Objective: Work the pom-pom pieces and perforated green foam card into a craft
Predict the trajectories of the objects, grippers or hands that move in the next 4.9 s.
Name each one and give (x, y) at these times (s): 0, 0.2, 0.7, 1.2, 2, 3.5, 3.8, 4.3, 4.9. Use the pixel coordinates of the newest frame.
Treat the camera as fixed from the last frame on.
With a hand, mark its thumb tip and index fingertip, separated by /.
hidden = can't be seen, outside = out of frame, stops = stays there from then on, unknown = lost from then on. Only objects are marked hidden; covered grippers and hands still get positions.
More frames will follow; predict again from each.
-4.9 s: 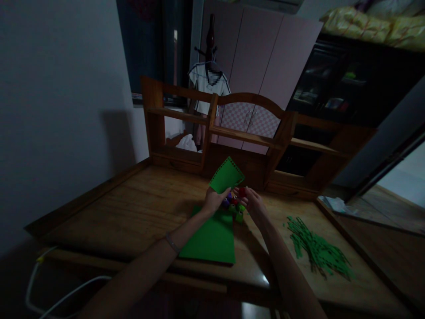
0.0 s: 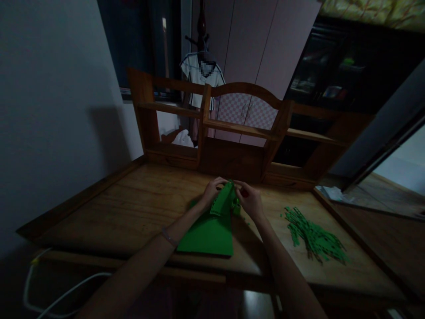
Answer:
green card with punched edges: (223, 199) (224, 200) (231, 204) (231, 194) (232, 175) (231, 167) (226, 164) (232, 166) (235, 168)
right hand: (237, 189)/(235, 183) (236, 190)/(234, 185) (236, 193)/(235, 194) (245, 184)/(243, 185) (249, 183)/(247, 186) (250, 179)/(246, 185) (242, 183)/(241, 187) (232, 190)/(231, 194) (232, 189)/(231, 193)

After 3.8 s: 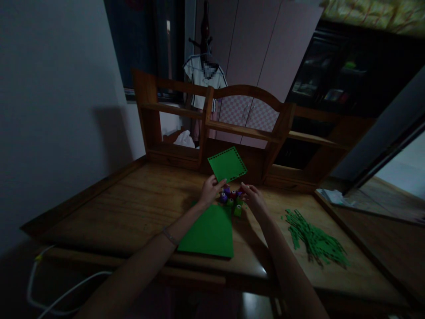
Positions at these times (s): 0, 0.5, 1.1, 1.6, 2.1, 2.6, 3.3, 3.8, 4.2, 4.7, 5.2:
green card with punched edges: (227, 165) (233, 168) (236, 169) (232, 167) (234, 167) (236, 169) (239, 173) stops
left hand: (227, 180)/(225, 178) (229, 180)/(227, 179) (230, 181)/(230, 178) (230, 182)/(228, 189) (231, 183)/(231, 187) (231, 183)/(231, 185) (232, 185)/(234, 182) (232, 186)/(233, 187) (234, 187)/(235, 187) (234, 188)/(235, 190) (234, 187)/(234, 191)
right hand: (243, 184)/(242, 188) (233, 191)/(232, 195) (233, 191)/(233, 194) (238, 187)/(235, 196) (234, 190)/(233, 199) (230, 193)/(232, 198) (233, 190)/(236, 201) stops

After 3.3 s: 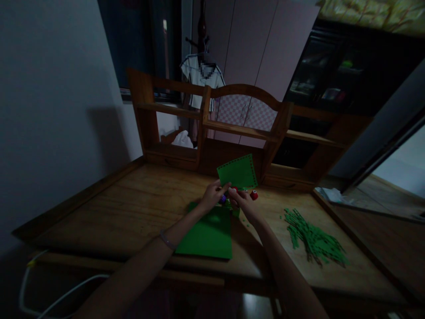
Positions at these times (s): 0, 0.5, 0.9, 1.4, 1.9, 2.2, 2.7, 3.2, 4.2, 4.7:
green card with punched edges: (237, 173) (238, 174) (238, 175) (239, 174) (237, 174) (235, 173) (231, 173) (233, 174) (224, 170) (226, 168)
left hand: (230, 185)/(232, 182) (231, 186)/(232, 188) (232, 187)/(233, 188) (233, 188)/(233, 190) (232, 188)/(232, 191) (230, 186)/(230, 191) (231, 187)/(232, 192) (230, 187)/(233, 185) (224, 181)/(228, 181) (228, 184)/(228, 188)

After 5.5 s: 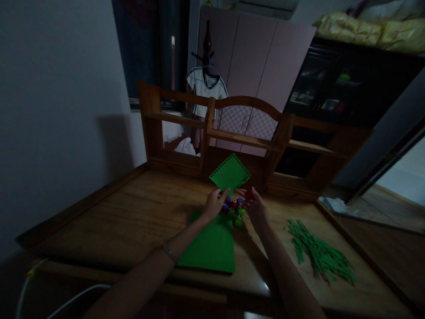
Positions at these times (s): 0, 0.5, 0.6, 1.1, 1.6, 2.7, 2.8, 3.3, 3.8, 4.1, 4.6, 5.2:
green card with punched edges: (230, 175) (236, 177) (239, 179) (235, 177) (234, 175) (234, 176) (237, 179) (236, 179) (242, 184) (242, 185) (242, 185) (245, 187)
small red craft punch: (249, 194) (238, 200) (239, 198) (237, 199) (238, 198) (237, 198) (239, 198) (238, 198) hidden hidden hidden hidden
left hand: (229, 190)/(227, 198) (232, 192)/(230, 198) (233, 193)/(231, 197) (232, 193)/(231, 199) (232, 192)/(232, 196) (232, 192)/(231, 199) (232, 193)/(232, 200) (232, 193)/(231, 204) (233, 196)/(234, 203) stops
right hand: (253, 189)/(243, 193) (234, 201)/(234, 207) (235, 200)/(234, 204) (241, 196)/(235, 205) (244, 194)/(235, 207) (234, 200)/(234, 206) (233, 200)/(233, 205) (236, 199)/(236, 205) (233, 201)/(237, 212) (234, 201)/(238, 212) (235, 200)/(238, 211) (235, 200)/(233, 212)

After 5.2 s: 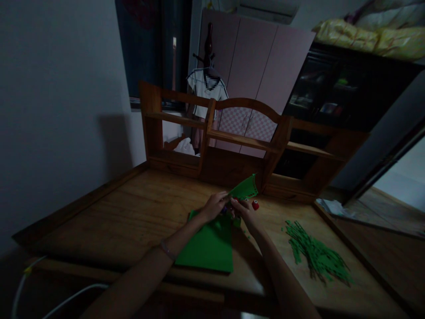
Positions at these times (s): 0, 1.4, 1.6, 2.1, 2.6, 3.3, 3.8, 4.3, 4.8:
green card with punched edges: (244, 188) (235, 183) (238, 181) (230, 182) (231, 181) (227, 179) stops
left hand: (232, 196)/(233, 203) (239, 205)/(237, 213) (238, 202)/(237, 206) (234, 195)/(234, 199) (233, 194)/(233, 198) (230, 192)/(232, 197) (229, 191)/(231, 190) stops
right hand: (234, 201)/(231, 212) (234, 203)/(238, 210) (235, 199)/(238, 208) (229, 205)/(231, 207) (231, 203)/(231, 203) (232, 204)/(232, 203) stops

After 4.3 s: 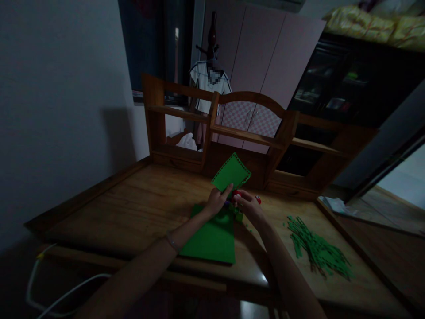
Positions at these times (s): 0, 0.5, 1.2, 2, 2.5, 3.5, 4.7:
green card with punched edges: (231, 174) (230, 173) (231, 174) (231, 174) (226, 170) (226, 176) (204, 202)
small red craft punch: (238, 193) (236, 193) (239, 193) (237, 193) (237, 193) (248, 194) (243, 195)
left hand: (233, 186)/(235, 186) (232, 186)/(234, 185) (232, 186)/(234, 184) (232, 186)/(235, 184) (230, 183)/(233, 185) (236, 191)/(235, 195) (239, 199)/(240, 195)
right hand: (236, 198)/(235, 194) (236, 199)/(234, 194) (237, 199)/(238, 194) (237, 197)/(238, 194) (237, 197)/(238, 194) (253, 185)/(248, 200) (244, 187)/(240, 198)

